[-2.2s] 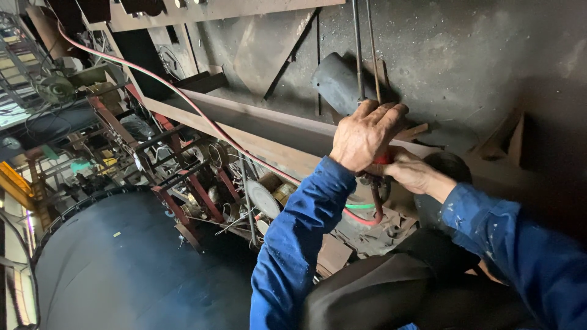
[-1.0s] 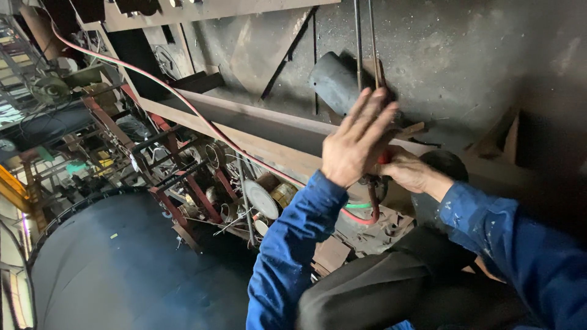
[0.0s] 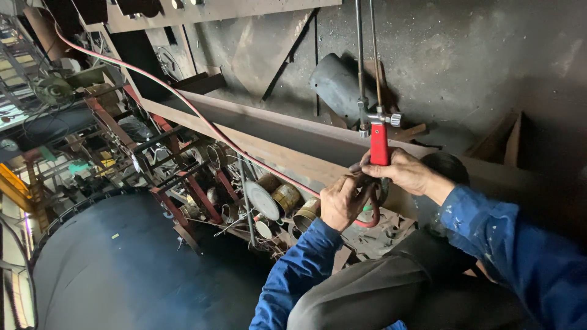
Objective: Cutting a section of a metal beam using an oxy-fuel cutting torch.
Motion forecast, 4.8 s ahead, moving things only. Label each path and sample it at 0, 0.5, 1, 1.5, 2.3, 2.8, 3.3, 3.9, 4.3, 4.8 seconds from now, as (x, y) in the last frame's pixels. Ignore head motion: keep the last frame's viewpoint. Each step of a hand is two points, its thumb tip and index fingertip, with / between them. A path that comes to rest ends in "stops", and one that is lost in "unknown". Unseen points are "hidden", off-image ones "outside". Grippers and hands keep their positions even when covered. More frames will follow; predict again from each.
red-handled oxy-fuel cutting torch: (379, 139) (378, 139) (377, 140) (382, 156) stops
left hand: (371, 188)/(363, 176) (371, 188)/(363, 178) (369, 185)/(355, 168) (410, 134)/(410, 94) (386, 129)/(399, 98) (383, 139)/(399, 97) (385, 133)/(399, 100) (382, 135)/(397, 102) stops
right hand: (365, 170)/(362, 167) (366, 170)/(363, 167) (365, 173)/(362, 170) (369, 169)/(364, 151) (367, 170)/(362, 158) stops

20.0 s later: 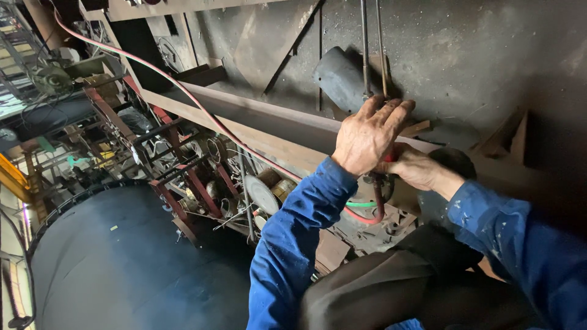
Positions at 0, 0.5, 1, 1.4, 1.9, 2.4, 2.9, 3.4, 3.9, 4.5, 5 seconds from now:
red-handled oxy-fuel cutting torch: (390, 154) (390, 154) (390, 154) (390, 154) (389, 154) (390, 155) (389, 154) (389, 155) (389, 154) (388, 156) (387, 135)
left hand: (394, 128)/(409, 98) (396, 129)/(408, 99) (395, 128)/(408, 100) (395, 128)/(408, 100) (393, 128)/(408, 101) (395, 128)/(408, 101) (393, 128)/(406, 100) (395, 130)/(408, 101) (392, 129)/(407, 100) (397, 132)/(409, 102) (375, 157)/(367, 142)

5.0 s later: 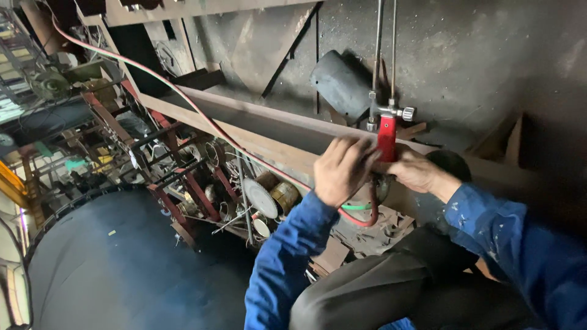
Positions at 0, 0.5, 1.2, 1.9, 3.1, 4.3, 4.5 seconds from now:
red-handled oxy-fuel cutting torch: (387, 134) (388, 132) (388, 134) (385, 136) (391, 156) stops
left hand: (375, 155)/(367, 140) (371, 185)/(369, 172) (373, 186)/(368, 175) (381, 131)/(370, 122) (399, 132)/(416, 98) (396, 135)/(413, 101) (395, 135)/(412, 101)

